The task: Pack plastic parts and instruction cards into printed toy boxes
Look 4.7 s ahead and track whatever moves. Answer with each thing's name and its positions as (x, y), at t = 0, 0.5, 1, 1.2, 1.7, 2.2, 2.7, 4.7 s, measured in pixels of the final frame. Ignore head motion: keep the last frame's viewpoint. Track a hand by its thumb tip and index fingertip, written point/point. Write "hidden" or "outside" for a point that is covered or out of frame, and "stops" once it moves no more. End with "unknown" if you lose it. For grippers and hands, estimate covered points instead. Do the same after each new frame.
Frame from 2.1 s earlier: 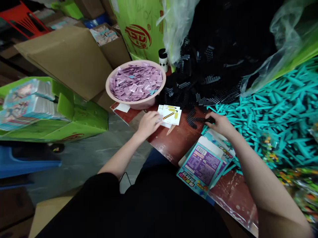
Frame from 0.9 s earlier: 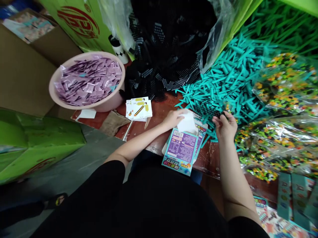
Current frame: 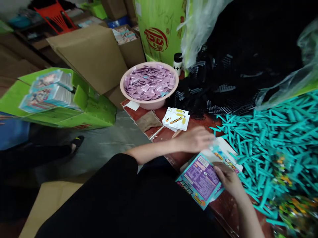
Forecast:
teal and purple printed toy box: (203, 177) (203, 180) (204, 186) (202, 186) (204, 187) (204, 187) (204, 187) (207, 182)
small clear bag of colorful beads: (282, 169) (282, 169) (282, 169) (282, 169) (288, 174) (260, 174) (256, 227) (222, 172)
small purple sachet: hidden (148, 95) (221, 147) hidden hidden hidden hidden hidden
teal plastic toy hammer: hidden hidden hidden (215, 125) (220, 137) (219, 165) (219, 203) hidden
left hand: (208, 145)/(213, 144) (150, 94)/(149, 94) (224, 149)/(220, 150) (217, 136)/(215, 133) (224, 140)/(223, 137) (237, 174)/(246, 160) (238, 223)/(234, 214) (214, 170)/(212, 170)
right hand: (215, 168)/(212, 169) (216, 173)/(216, 169) (214, 175)/(217, 176) (217, 177)/(219, 177) (272, 167)/(281, 168) (282, 173)/(257, 157) (238, 205)/(252, 208) (232, 170)/(232, 169)

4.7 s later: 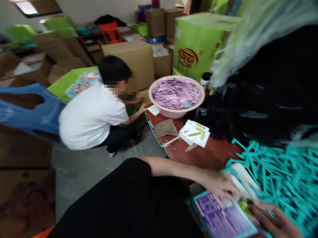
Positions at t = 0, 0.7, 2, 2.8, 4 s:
teal and purple printed toy box: (221, 215) (211, 226) (204, 227) (243, 237) hidden
teal and purple printed toy box: (257, 207) (257, 207) (257, 207) hidden (228, 216)
left hand: (232, 203)/(229, 202) (227, 207)/(222, 206) (221, 206)/(221, 204) (239, 227)/(235, 210) (213, 187)/(215, 176)
right hand: (255, 210)/(253, 209) (228, 223)/(226, 219) (236, 226)/(228, 217) outside outside

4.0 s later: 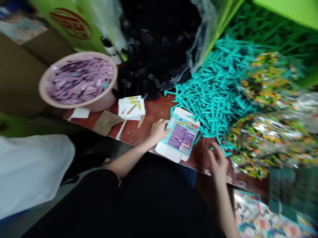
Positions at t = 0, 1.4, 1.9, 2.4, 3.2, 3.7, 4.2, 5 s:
teal and purple printed toy box: (181, 136) (164, 127) (170, 134) (171, 144) (185, 135) (173, 155) (190, 144) (169, 133)
left hand: (166, 128)/(164, 120) (164, 117)/(165, 106) (167, 117)/(170, 112) (171, 121)/(170, 121) (158, 136)/(161, 125) (157, 138)/(161, 137) (164, 128)/(165, 128) (165, 105)/(164, 99)

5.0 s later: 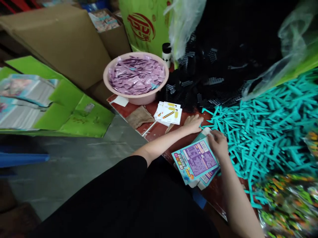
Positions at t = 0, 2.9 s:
white instruction card: (168, 114) (192, 112)
left hand: (201, 127)/(202, 121) (185, 108)/(187, 108)
right hand: (208, 134)/(208, 131) (278, 149)/(282, 149)

